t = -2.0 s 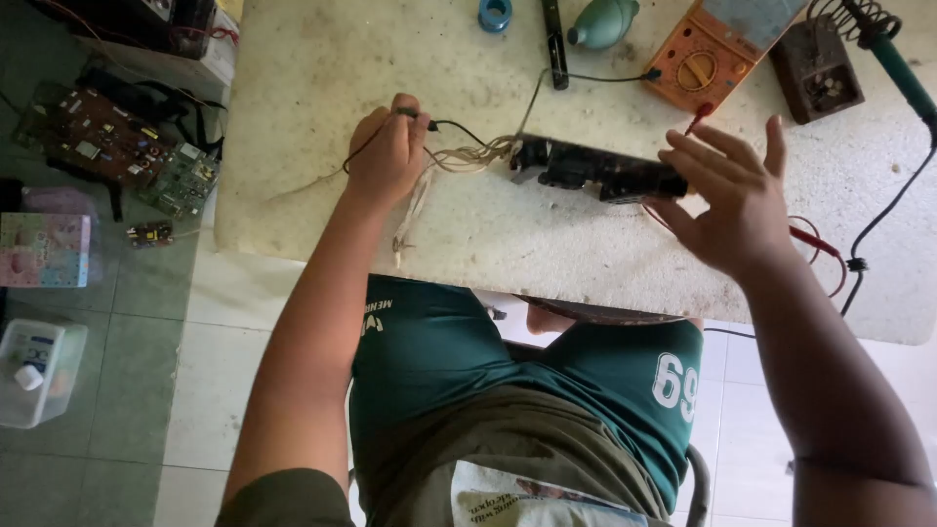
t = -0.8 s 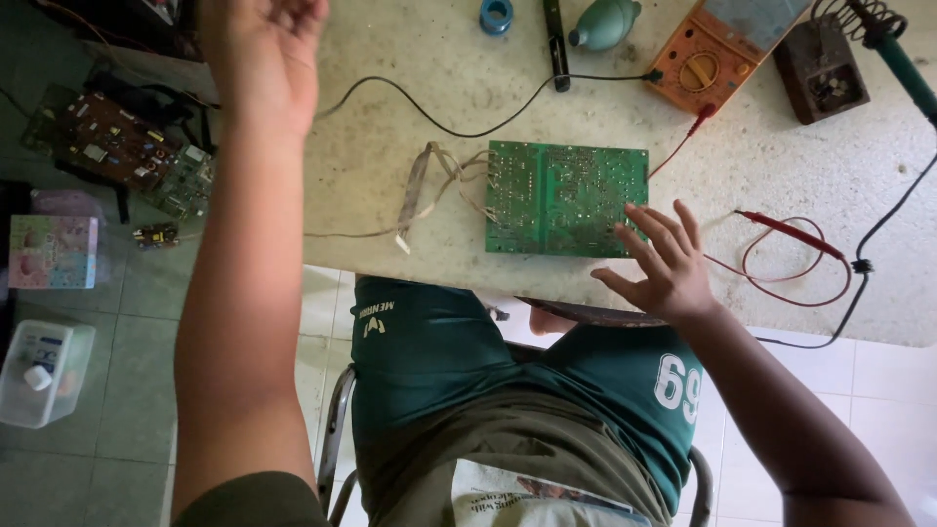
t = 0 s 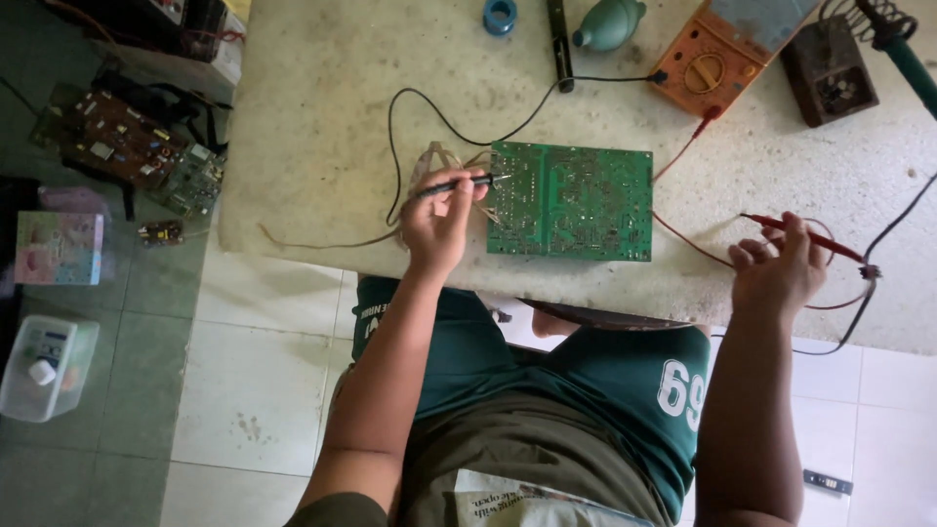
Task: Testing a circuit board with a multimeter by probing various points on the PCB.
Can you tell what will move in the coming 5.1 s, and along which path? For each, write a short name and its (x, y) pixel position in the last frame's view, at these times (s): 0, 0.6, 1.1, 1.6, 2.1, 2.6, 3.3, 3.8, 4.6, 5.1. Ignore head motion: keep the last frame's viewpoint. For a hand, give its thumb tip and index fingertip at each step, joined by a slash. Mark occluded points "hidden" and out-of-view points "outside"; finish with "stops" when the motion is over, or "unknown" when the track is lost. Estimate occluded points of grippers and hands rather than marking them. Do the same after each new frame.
red multimeter probe: (798, 233) (656, 194) (601, 178) (593, 182) (596, 181) (594, 181) (594, 180) (592, 180) (585, 177) (584, 177)
right hand: (792, 217)/(785, 218) (631, 199)/(654, 193) (592, 179)/(607, 176) (587, 181)/(601, 179) stops

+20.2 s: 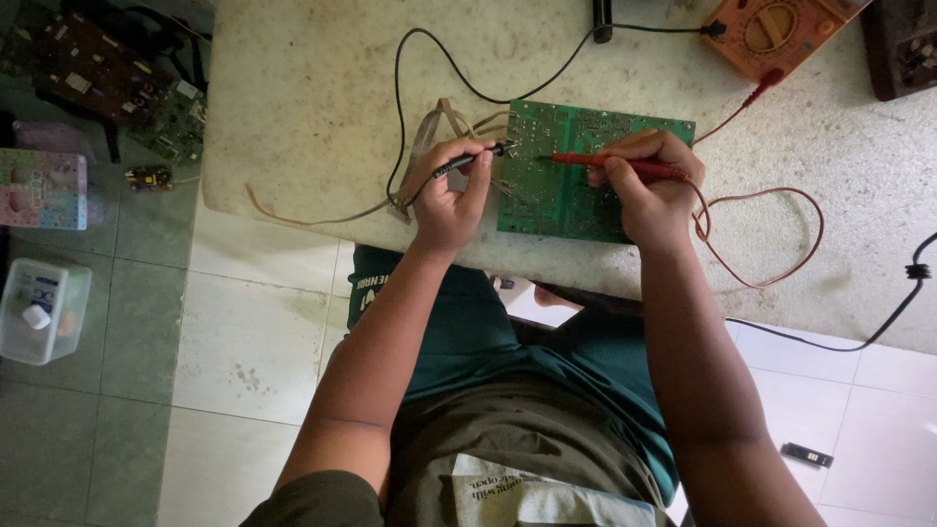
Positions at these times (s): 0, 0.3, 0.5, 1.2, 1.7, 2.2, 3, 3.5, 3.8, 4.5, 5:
right hand: (600, 162)/(612, 162) (601, 160)/(613, 160) (602, 159)/(613, 161) (604, 158)/(613, 157) (603, 159)/(612, 159) (618, 147)/(626, 151) (608, 149)/(613, 145) (604, 149)/(610, 143) stops

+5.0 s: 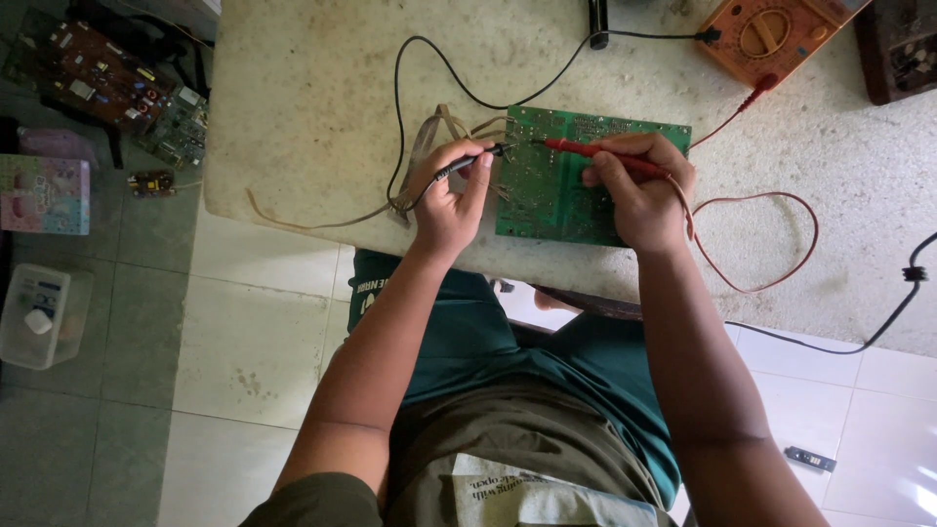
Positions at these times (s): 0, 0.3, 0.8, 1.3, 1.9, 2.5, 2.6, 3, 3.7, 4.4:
right hand: (597, 153)/(604, 145) (597, 154)/(604, 147) (597, 154)/(604, 145) (597, 154)/(604, 146) (597, 154)/(605, 146) (596, 159)/(605, 156) (593, 161)/(602, 160) stops

